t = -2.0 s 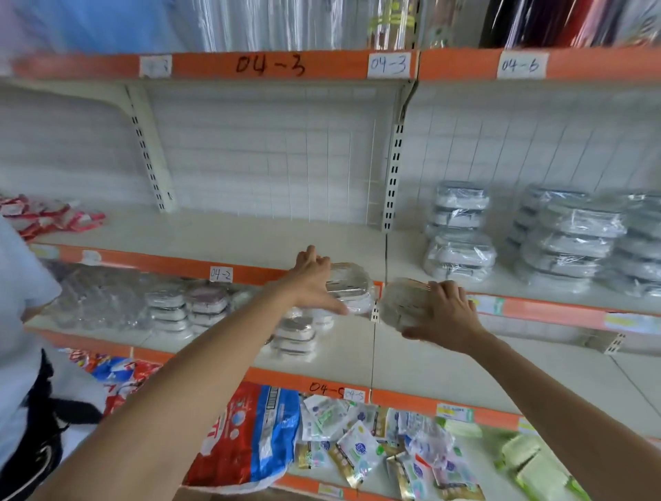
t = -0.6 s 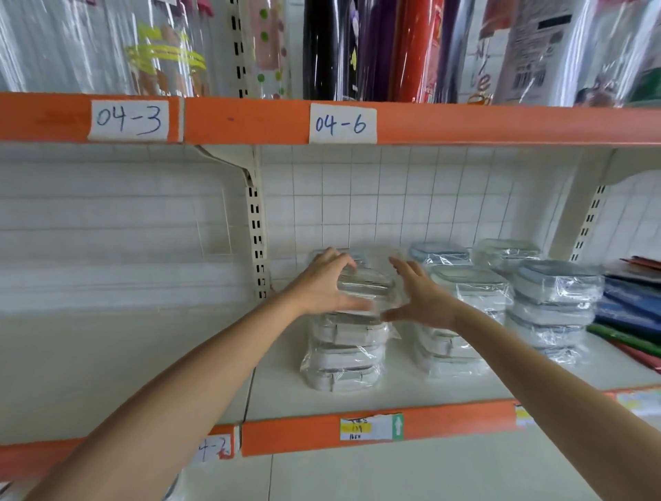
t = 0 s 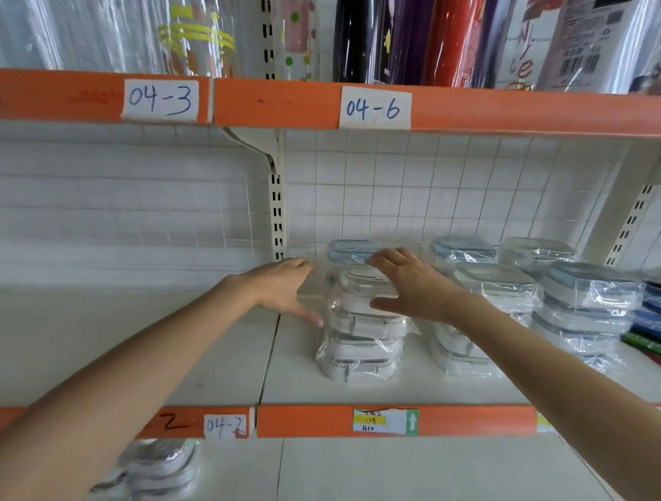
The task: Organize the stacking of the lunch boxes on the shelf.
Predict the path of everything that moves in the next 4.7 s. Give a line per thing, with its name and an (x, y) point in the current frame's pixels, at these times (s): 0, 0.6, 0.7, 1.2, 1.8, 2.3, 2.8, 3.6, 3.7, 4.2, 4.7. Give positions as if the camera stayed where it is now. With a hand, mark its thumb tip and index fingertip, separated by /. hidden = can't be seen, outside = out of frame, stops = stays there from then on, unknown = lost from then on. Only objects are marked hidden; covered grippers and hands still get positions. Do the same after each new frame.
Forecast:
wrapped white box with mauve lid: hidden hidden hidden (136, 427) (136, 427) (141, 423) (179, 465) (227, 495) outside outside outside
wrapped white box with mauve lid: hidden hidden hidden (169, 448) (169, 448) (169, 448) (169, 448) (175, 468) (181, 479) outside outside
left hand: (323, 323)/(317, 267) (145, 399)/(127, 406) (107, 441)/(91, 449) outside outside (118, 484)/(113, 460) (162, 482)/(161, 429) outside/(163, 445) outside/(166, 460) outside outside
right hand: (365, 299)/(362, 253) (200, 405)/(183, 380) (175, 436)/(159, 412) outside/(134, 474) (144, 483)/(179, 437) (131, 433)/(182, 393) (182, 481)/(223, 454) outside/(264, 485) outside/(265, 488) outside/(252, 500) outside

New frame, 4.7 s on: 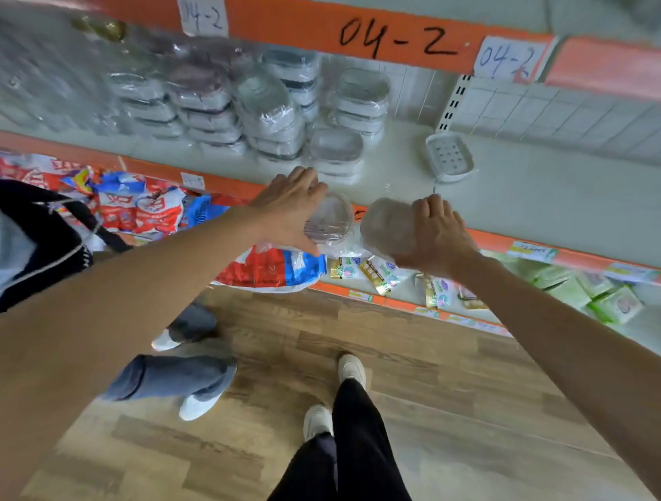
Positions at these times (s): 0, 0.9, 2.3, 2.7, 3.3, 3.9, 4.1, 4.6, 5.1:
wrapped white box with mauve lid: (390, 227) outside outside outside outside stops
wrapped white box with mauve lid: (325, 220) outside outside outside outside stops
left hand: (318, 257)/(322, 195) (445, 1)/outside outside outside outside outside (317, 37)/(315, 32) (307, 194)/(309, 180) (340, 191)/(340, 170)
right hand: (389, 258)/(414, 213) (533, 23)/outside outside outside outside (556, 1)/outside (544, 13)/outside (433, 202)/(430, 176) (424, 195)/(441, 171)

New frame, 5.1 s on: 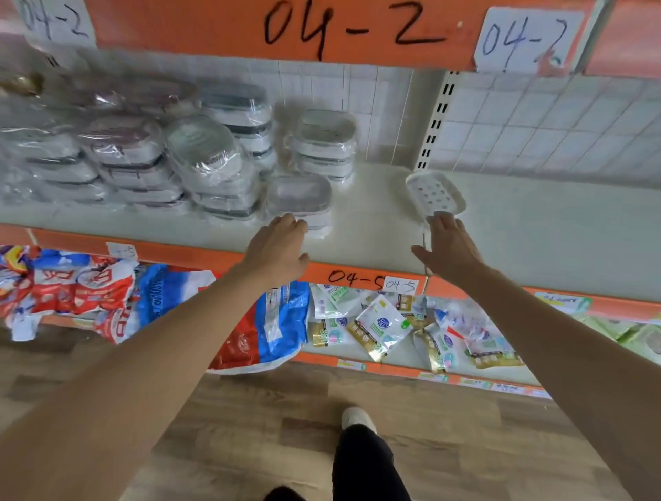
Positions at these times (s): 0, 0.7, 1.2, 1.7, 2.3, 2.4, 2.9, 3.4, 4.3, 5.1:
wrapped white box with mauve lid: (299, 196) (299, 196) (299, 196) (303, 218) (231, 287) (224, 291) (190, 234) outside outside outside
wrapped white box with mauve lid: (313, 225) (313, 225) (313, 225) (307, 225) (300, 224) (295, 220) (286, 251) outside outside outside
wrapped white box with green lid, perforated base: (435, 195) (415, 191) (387, 189) stops
left hand: (307, 249)/(304, 223) (334, 161)/(320, 124) (330, 175)/(309, 137) (306, 250)/(295, 200) (233, 315)/(211, 265) (226, 322)/(202, 270) (179, 293)/(155, 196) (253, 25)/outside outside outside
right hand: (413, 245)/(429, 214) (415, 212)/(423, 183) (423, 196)/(422, 181) (350, 220)/(340, 191) (288, 242)/(317, 209) (290, 253)/(314, 208) (299, 300)/(311, 218) (486, 32)/outside (455, 7)/outside outside

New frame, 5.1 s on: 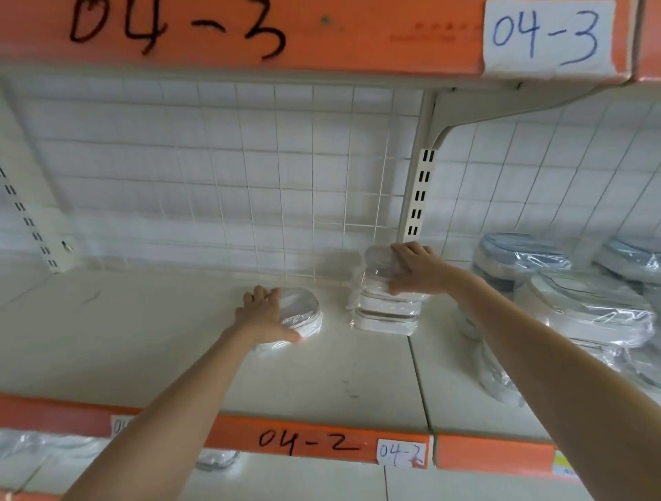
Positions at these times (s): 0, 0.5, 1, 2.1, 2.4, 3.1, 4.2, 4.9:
wrapped white box with mauve lid: (290, 316) (357, 232) (400, 251) stops
wrapped white box with green lid, perforated base: (347, 449) (347, 449) (347, 449) (347, 449) (347, 449) (347, 449) (347, 449) (348, 434)
left hand: (300, 337)/(280, 290) (361, 252)/(344, 204) (391, 269)/(382, 214) (327, 315)/(324, 290) (277, 349)/(274, 332) outside/(186, 492) (293, 437)/(285, 412) (301, 392)/(306, 355)
right hand: (385, 288)/(390, 242) (384, 292)/(418, 225) (411, 295)/(449, 249) (381, 301)/(362, 277) (322, 364)/(305, 342) outside (342, 464)/(361, 433) (333, 441)/(340, 418)

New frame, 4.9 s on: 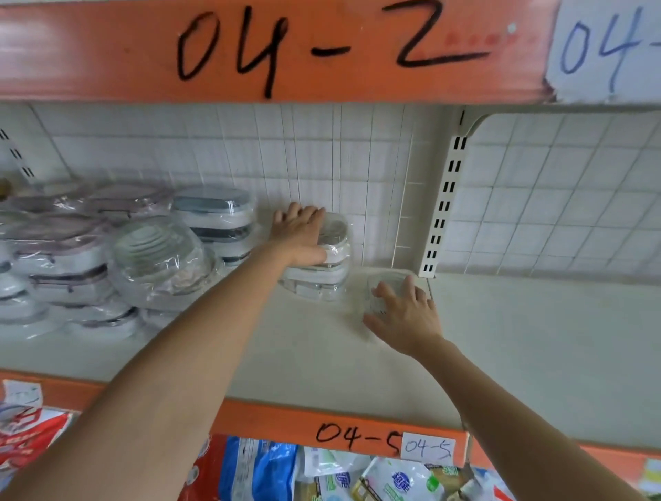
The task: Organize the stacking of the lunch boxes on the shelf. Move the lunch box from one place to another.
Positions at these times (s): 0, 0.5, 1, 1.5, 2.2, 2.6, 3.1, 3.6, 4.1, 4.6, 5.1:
wrapped white box with green lid, perforated base: (389, 296) (388, 294) (400, 347) outside hidden outside outside outside stops
wrapped white box with green lid: (320, 238) (330, 269) (283, 362) outside outside outside outside outside outside outside outside
left hand: (317, 253)/(323, 206) (334, 308)/(320, 248) (287, 401)/(271, 328) outside/(137, 300) outside (341, 46)/outside outside outside outside outside outside
right hand: (365, 315)/(375, 291) (354, 307)/(406, 280) (378, 400)/(425, 317) outside/(353, 324) outside (535, 46)/outside (553, 46)/outside outside outside outside unknown

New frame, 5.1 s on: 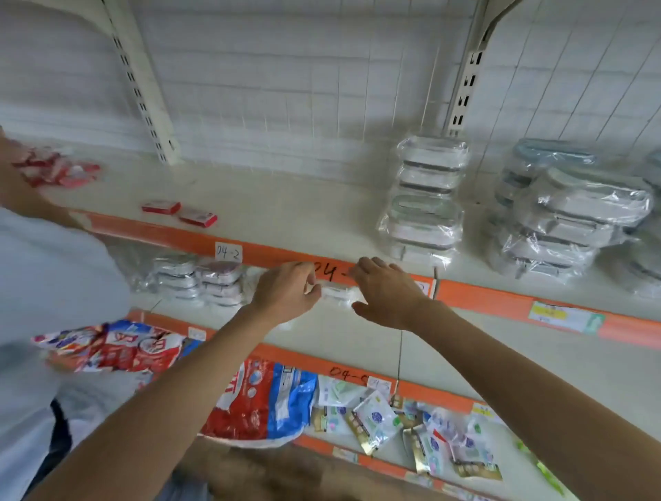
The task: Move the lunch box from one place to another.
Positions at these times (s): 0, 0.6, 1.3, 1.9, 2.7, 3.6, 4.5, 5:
wrapped white box with green lid: (335, 294) (335, 294) (335, 294) (352, 299) (373, 338) (375, 348) (441, 197) (426, 213)
wrapped white box with green lid: (335, 305) (335, 305) (335, 305) (351, 308) (348, 334) (325, 340) (346, 174) (407, 167)
left hand: (319, 281)/(313, 280) (316, 352)/(310, 334) (327, 308)/(319, 290) (338, 306)/(338, 280) (352, 353)/(341, 322) (331, 369)/(321, 313) (354, 185)/(337, 153) (417, 177)/(403, 135)
right hand: (349, 299)/(346, 270) (344, 362)/(353, 331) (331, 298)/(343, 271) (347, 299)/(368, 281) (364, 354)/(391, 337) (354, 377)/(397, 342) (428, 213)/(447, 167) (439, 205)/(462, 148)

